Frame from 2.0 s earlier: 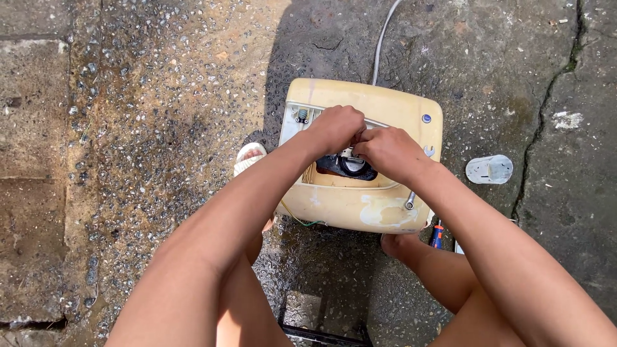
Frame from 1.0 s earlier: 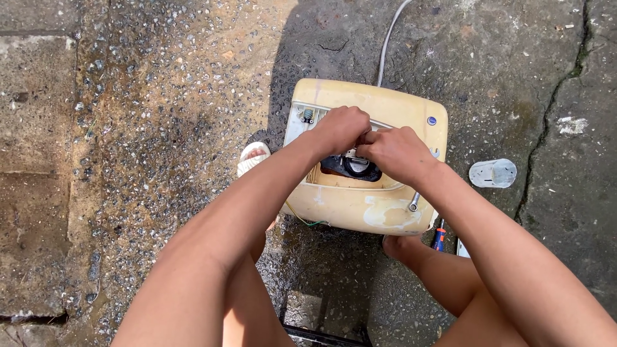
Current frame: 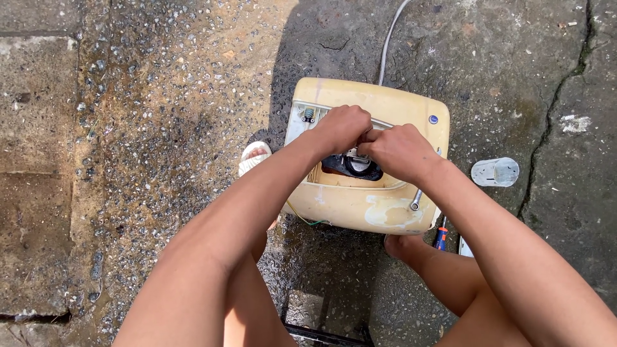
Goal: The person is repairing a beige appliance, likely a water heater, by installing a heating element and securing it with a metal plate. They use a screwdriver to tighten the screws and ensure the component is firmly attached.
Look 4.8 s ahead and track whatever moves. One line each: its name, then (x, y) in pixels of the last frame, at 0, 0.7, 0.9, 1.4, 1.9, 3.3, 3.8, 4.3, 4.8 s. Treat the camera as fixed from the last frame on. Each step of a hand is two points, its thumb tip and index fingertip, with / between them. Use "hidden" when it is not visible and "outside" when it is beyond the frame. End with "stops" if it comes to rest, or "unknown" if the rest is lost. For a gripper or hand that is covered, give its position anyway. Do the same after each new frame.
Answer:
silver combination wrench: (419, 192) (419, 192) (419, 192) (419, 192) (419, 192) (419, 192) (419, 192) (419, 192) (431, 175)
left hand: (354, 136)/(358, 140) (354, 138)/(358, 143) (353, 137)/(358, 140) (355, 140)/(358, 143) (354, 138)/(357, 143) (356, 142)/(358, 143) (357, 142)/(359, 142) (352, 121)/(354, 120) (349, 174)/(358, 162)
right hand: (376, 150)/(366, 157) (378, 148)/(366, 153) (374, 149)/(364, 152) (378, 150)/(367, 154) (373, 150)/(363, 155) (378, 165)/(377, 146) (383, 163)/(383, 151) (422, 180)/(411, 180) (419, 191)/(444, 168)

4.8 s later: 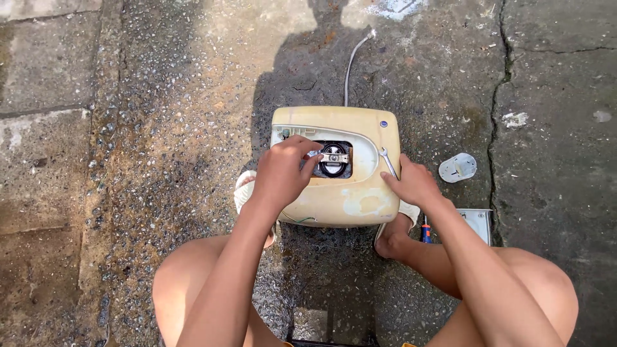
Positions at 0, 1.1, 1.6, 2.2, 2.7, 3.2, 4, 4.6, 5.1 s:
silver combination wrench: (389, 165) (342, 147) (336, 150) (338, 149) (336, 149) (338, 147) stops
left hand: (315, 159)/(320, 150) (321, 146)/(326, 138) (321, 143)/(317, 134) (321, 138)/(317, 131) (325, 138)/(322, 130) stops
right hand: (382, 178)/(400, 159) (352, 142)/(353, 146) (357, 145)/(353, 156) (357, 143)/(360, 155) (350, 143)/(348, 157) stops

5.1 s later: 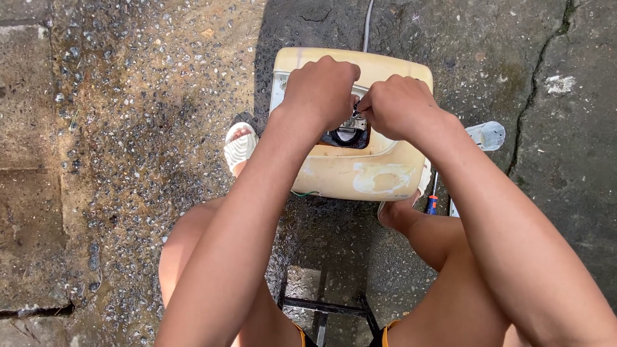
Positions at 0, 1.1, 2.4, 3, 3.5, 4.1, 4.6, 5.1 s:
silver combination wrench: (360, 110) (359, 111) (357, 114) (376, 102) (396, 91) (393, 77) (369, 90) (359, 105)
blue and orange screwdriver: (433, 199) (433, 199) (433, 199) (433, 199) (433, 199) (430, 199) (484, 183) (488, 54)
left hand: (346, 97)/(346, 88) (346, 101)/(344, 93) (342, 100)/(342, 93) (341, 125)/(336, 115) (405, 103)/(385, 109) (402, 100)/(395, 98) (370, 91)/(367, 103) (360, 107)/(357, 113)
right hand: (376, 110)/(375, 126) (365, 109)/(370, 112) (360, 116)/(365, 120) (365, 107)/(374, 108) (546, 95)/(548, 85) (419, 215)/(434, 212) (496, 184)/(481, 178) (468, 72)/(478, 34)

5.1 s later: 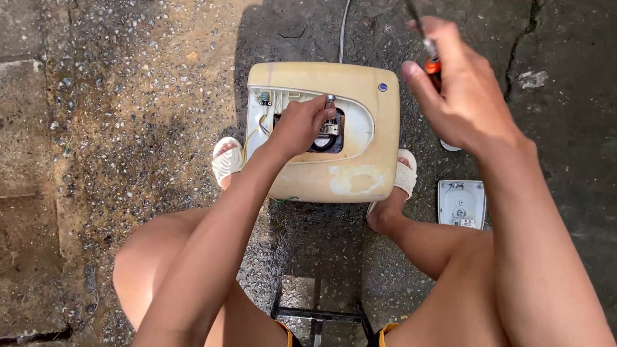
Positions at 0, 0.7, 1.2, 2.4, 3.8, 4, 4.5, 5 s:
silver combination wrench: (329, 108) (336, 108) (338, 111) (334, 122) (326, 112) (327, 112) (326, 112) (333, 112)
blue and orange screwdriver: (429, 50) (400, 43) (374, 44) (371, 84) (336, 77) (336, 78) (326, 78) (338, 79)
left hand: (329, 110)/(328, 116) (332, 113)/(328, 120) (335, 116)/(327, 122) (333, 117)/(332, 127) (320, 116)/(315, 123) (320, 118)/(317, 121) (325, 119)/(318, 120) (329, 119)/(324, 116)
right hand: (407, 67)/(415, 33) (392, 57)/(370, 67) (374, 62)/(352, 77) (338, 119)/(360, 100) (335, 105)/(334, 105) (338, 104)/(333, 105) (335, 97)/(329, 107) (337, 104)/(341, 105)

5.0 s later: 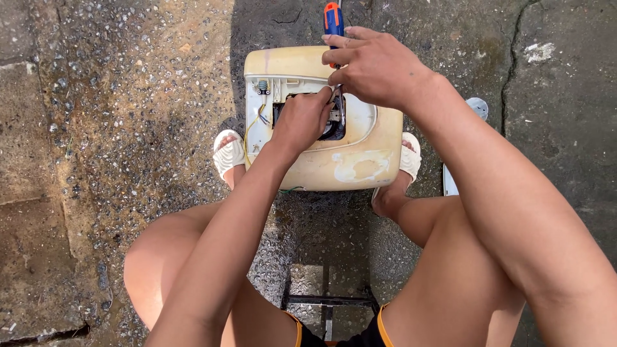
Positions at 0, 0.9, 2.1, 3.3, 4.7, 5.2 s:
blue and orange screwdriver: (337, 61) (356, 71) (341, 62) (331, 60) (361, 88) (336, 59)
left hand: (330, 104)/(325, 102) (329, 103)/(326, 96) (326, 107)/(321, 103) (323, 107)/(323, 99) (326, 108)/(328, 112) (315, 104)/(317, 102)
right hand: (338, 88)/(342, 88) (341, 89)/(350, 78) (341, 77)/(350, 83) (335, 82)/(328, 88) (335, 95)/(338, 93) (342, 86)/(327, 92)

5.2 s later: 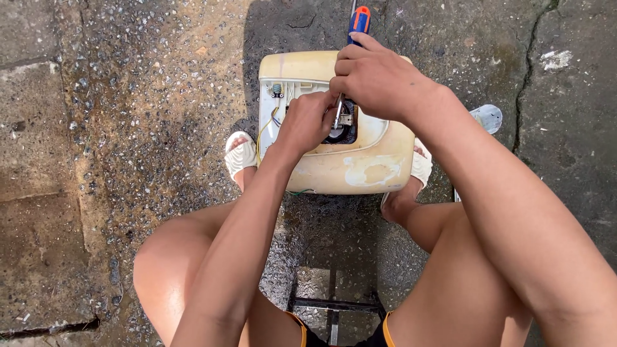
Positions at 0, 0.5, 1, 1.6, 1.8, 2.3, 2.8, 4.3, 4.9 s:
silver combination wrench: (338, 106) (340, 107) (340, 103) (345, 109) (344, 110) (343, 112) (344, 101) (346, 102) (353, 106)
blue and orange screwdriver: (350, 66) (344, 68) (345, 70) (376, 85) (368, 96) (388, 65) (372, 49) (351, 55) (390, 85)
left hand: (328, 109)/(329, 107) (334, 111)/(336, 101) (337, 111)/(333, 106) (341, 113)/(344, 106) (335, 114)/(341, 115) (331, 117)/(328, 117) (336, 111)/(329, 108) (338, 113)/(332, 112) (344, 116)/(336, 112)
right hand: (355, 92)/(340, 98) (348, 94)/(339, 101) (346, 78)/(349, 82) (351, 98)/(366, 89) (343, 113)/(357, 105) (384, 72)/(364, 81) (366, 54)/(361, 63) (331, 58)/(340, 59) (376, 82)/(380, 85)

